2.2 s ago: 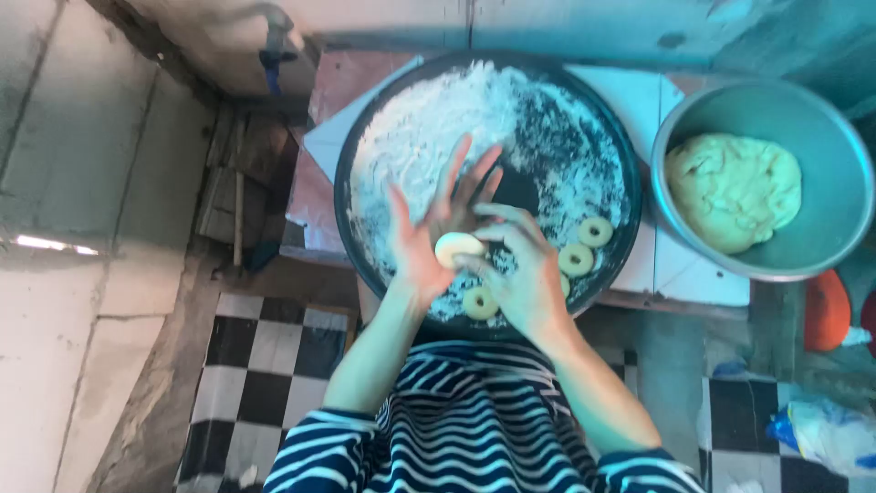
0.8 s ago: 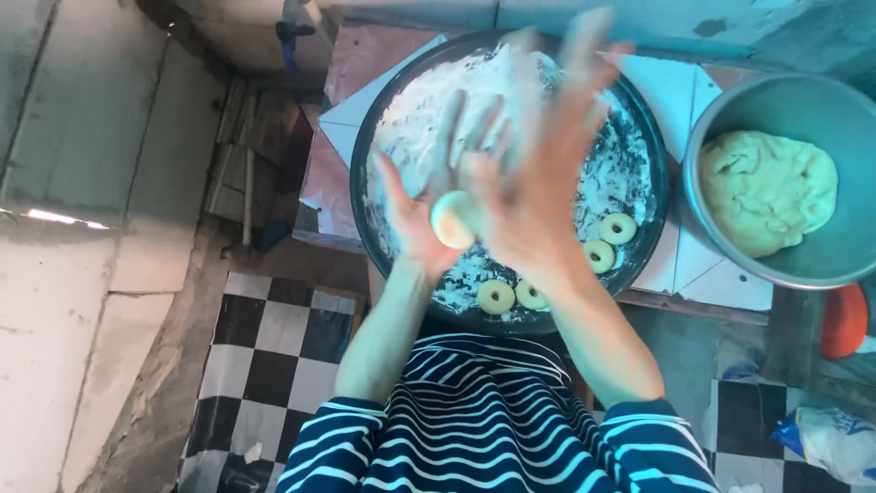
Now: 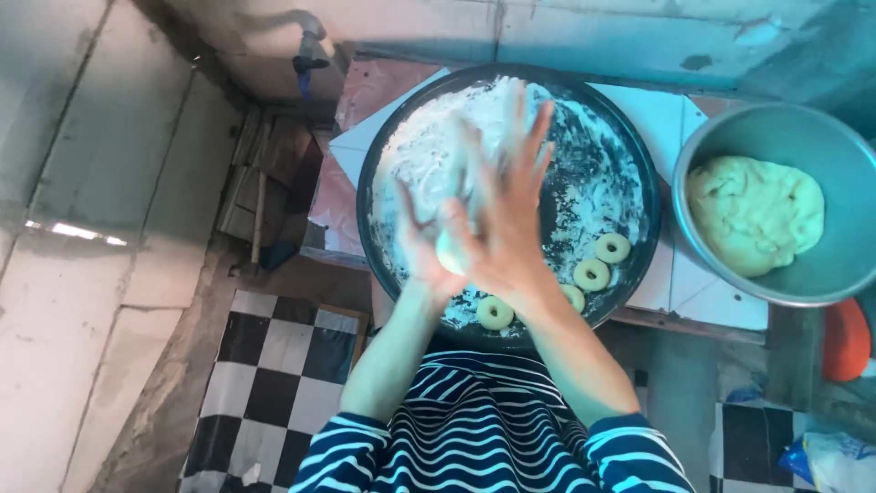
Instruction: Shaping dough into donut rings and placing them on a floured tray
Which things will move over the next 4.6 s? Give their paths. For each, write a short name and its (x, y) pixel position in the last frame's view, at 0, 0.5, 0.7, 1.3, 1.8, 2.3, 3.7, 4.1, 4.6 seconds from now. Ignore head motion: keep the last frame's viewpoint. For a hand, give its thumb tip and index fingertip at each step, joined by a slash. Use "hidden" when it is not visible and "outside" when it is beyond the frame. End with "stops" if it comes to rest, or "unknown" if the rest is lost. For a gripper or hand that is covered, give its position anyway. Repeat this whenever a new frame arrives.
small round piece of pale dough: (453, 251) (462, 238) (459, 238) (496, 244) (496, 252) (498, 262) (490, 261) stops
left hand: (391, 178)/(477, 139) (414, 162)/(502, 136) (426, 156)/(517, 146) (525, 290)/(522, 218) (534, 268)/(520, 231) (534, 287)/(527, 234) (535, 270)/(511, 238) (532, 258)/(506, 234) (525, 262)/(507, 236)
right hand: (443, 204)/(460, 114) (455, 257)/(481, 210) (457, 252)/(482, 212) (494, 246)/(502, 217) (479, 265)/(497, 221) (484, 267)/(493, 205) (475, 276)/(496, 206) (479, 261)/(494, 208) (483, 258)/(498, 212)

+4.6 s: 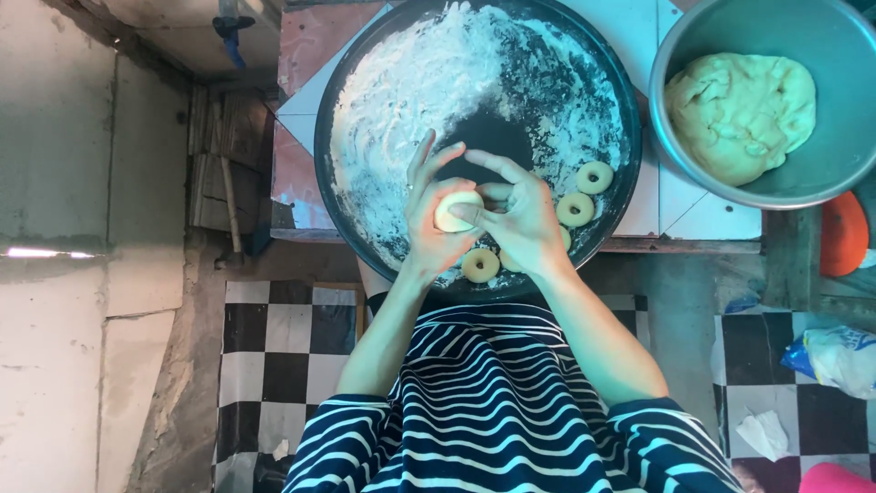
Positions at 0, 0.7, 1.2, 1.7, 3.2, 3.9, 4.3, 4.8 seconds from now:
small round piece of pale dough: (458, 210) (457, 223) (455, 221) (458, 221) (378, 238) (380, 236) (378, 223) (455, 200)
left hand: (500, 207)/(475, 183) (505, 229)/(479, 196) (503, 226)/(469, 186) (500, 230)/(479, 191) (330, 214)/(366, 182) (334, 210)/(367, 182) (328, 201)/(362, 172) (405, 161)/(454, 132)
right hand: (454, 211)/(463, 156) (443, 233)/(442, 165) (453, 215)/(458, 171) (450, 233)/(448, 172) (427, 109)/(422, 87) (400, 118)/(402, 108) (409, 106)/(410, 102) (461, 197)/(460, 194)

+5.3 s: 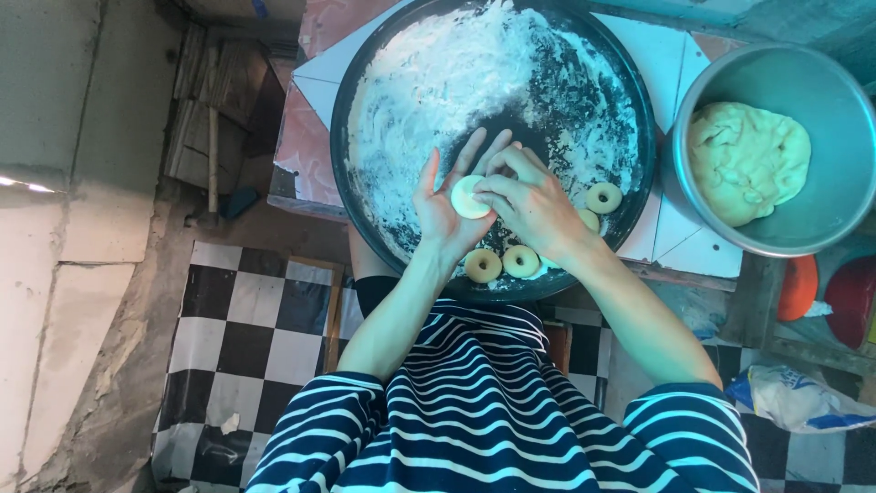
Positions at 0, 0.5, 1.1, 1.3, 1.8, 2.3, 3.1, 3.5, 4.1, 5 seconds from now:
small round piece of pale dough: (471, 196) (470, 199) (421, 203) (377, 209) (349, 220) (357, 221) (418, 210) (431, 211) (432, 214) (442, 216)
left hand: (432, 154)/(482, 131) (430, 154)/(483, 133) (371, 169)/(414, 148) (316, 189)/(348, 149) (286, 203)/(319, 163) (298, 201)/(331, 162) (364, 174)/(410, 138) (385, 174)/(430, 144) (387, 177)/(435, 147) (404, 183)/(460, 155)
right hand: (480, 195)/(478, 192) (507, 207)/(487, 204) (498, 139)/(495, 119) (442, 131)/(435, 113) (400, 141)/(403, 137) (412, 111)/(418, 103) (421, 204)/(426, 201) (439, 212)/(439, 211) (465, 220)/(454, 227) (476, 237)/(458, 229)

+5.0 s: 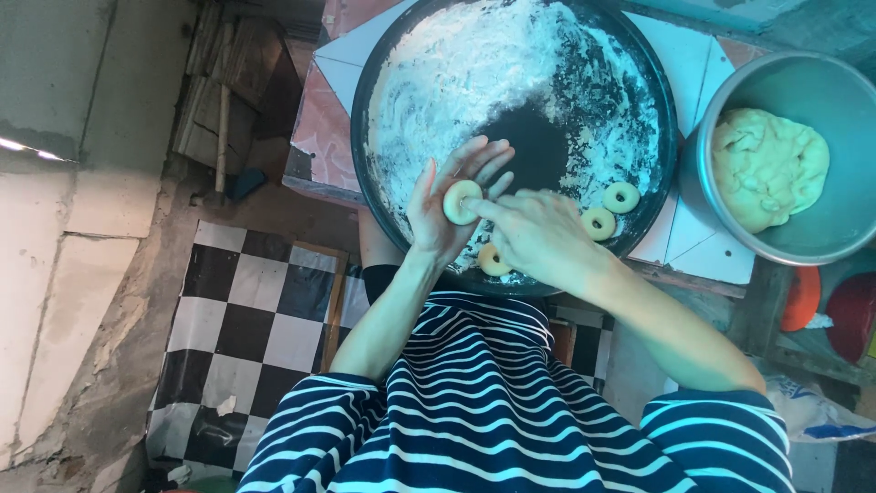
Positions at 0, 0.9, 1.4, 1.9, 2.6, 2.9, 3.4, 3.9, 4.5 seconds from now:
small round piece of pale dough: (463, 201) (471, 189) (497, 158) (511, 163) hidden hidden hidden (516, 156) (525, 146)
left hand: (426, 165)/(484, 141) (476, 161)/(525, 134) (528, 156)/(571, 115) (558, 178)/(592, 136) (556, 120)/(582, 83) (555, 128)/(599, 102) (551, 108)/(596, 105) (575, 157)/(609, 137) (586, 135)/(613, 120)
right hand: (496, 224)/(477, 216) (502, 238)/(472, 201) (508, 230)/(477, 169) (518, 221)/(495, 195) (534, 169)/(522, 174) (507, 212)/(488, 188) (523, 188)/(508, 190) (537, 166)/(536, 187) (525, 224)/(494, 166)

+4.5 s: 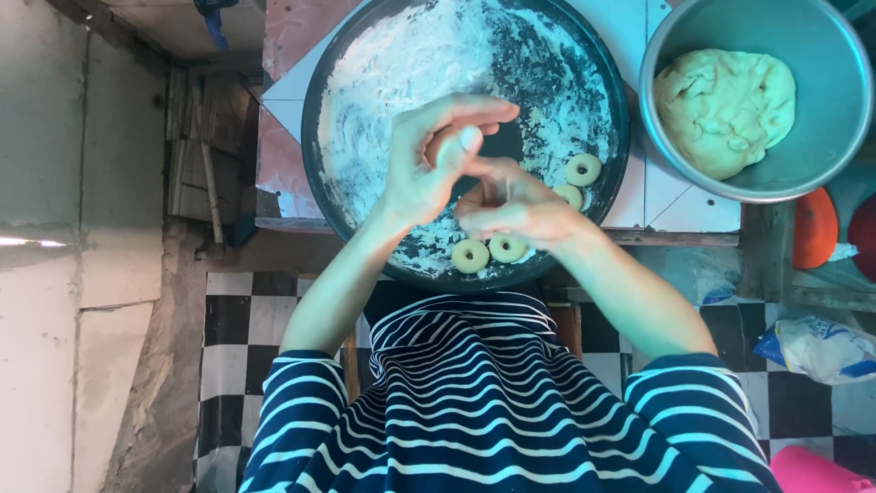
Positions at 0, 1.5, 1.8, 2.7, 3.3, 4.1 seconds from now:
small round piece of pale dough: (441, 147) (462, 175) (468, 185) (490, 201) (599, 164) (438, 139)
left hand: (483, 125)/(513, 104) (469, 186)/(507, 146) (440, 161)/(453, 157) (504, 126)/(481, 165) (626, 124)/(620, 81) (411, 121)/(451, 109)
right hand: (469, 220)/(421, 171) (461, 231)/(430, 214) (467, 213)/(470, 220) (486, 232)/(474, 221) (550, 212)/(568, 179) (462, 204)/(453, 162)

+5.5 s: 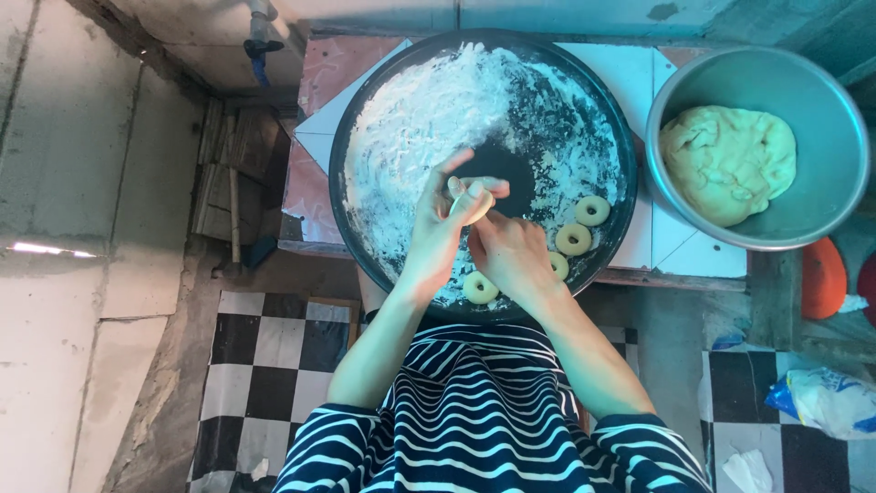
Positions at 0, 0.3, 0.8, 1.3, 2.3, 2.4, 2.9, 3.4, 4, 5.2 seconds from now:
small round piece of pale dough: (472, 205) (463, 212) (463, 216) (454, 215) (360, 230) (361, 233) (403, 220) (433, 220) (465, 217) (470, 223)
left hand: (481, 191)/(473, 155) (488, 202)/(507, 203) (491, 212)/(504, 207) (472, 211)/(450, 174) (340, 220)/(345, 200) (326, 221)/(344, 201) (374, 209)/(394, 186) (441, 223)/(452, 189) (450, 208)/(465, 183) (480, 215)/(505, 214)
right hand: (474, 231)/(473, 229) (466, 256)/(468, 245) (440, 275)/(447, 268) (462, 255)/(468, 250) (429, 185)/(393, 173) (429, 186)/(400, 175) (440, 233)/(427, 236) (443, 268)/(429, 233) (465, 269)/(460, 232) (454, 293)/(435, 231)

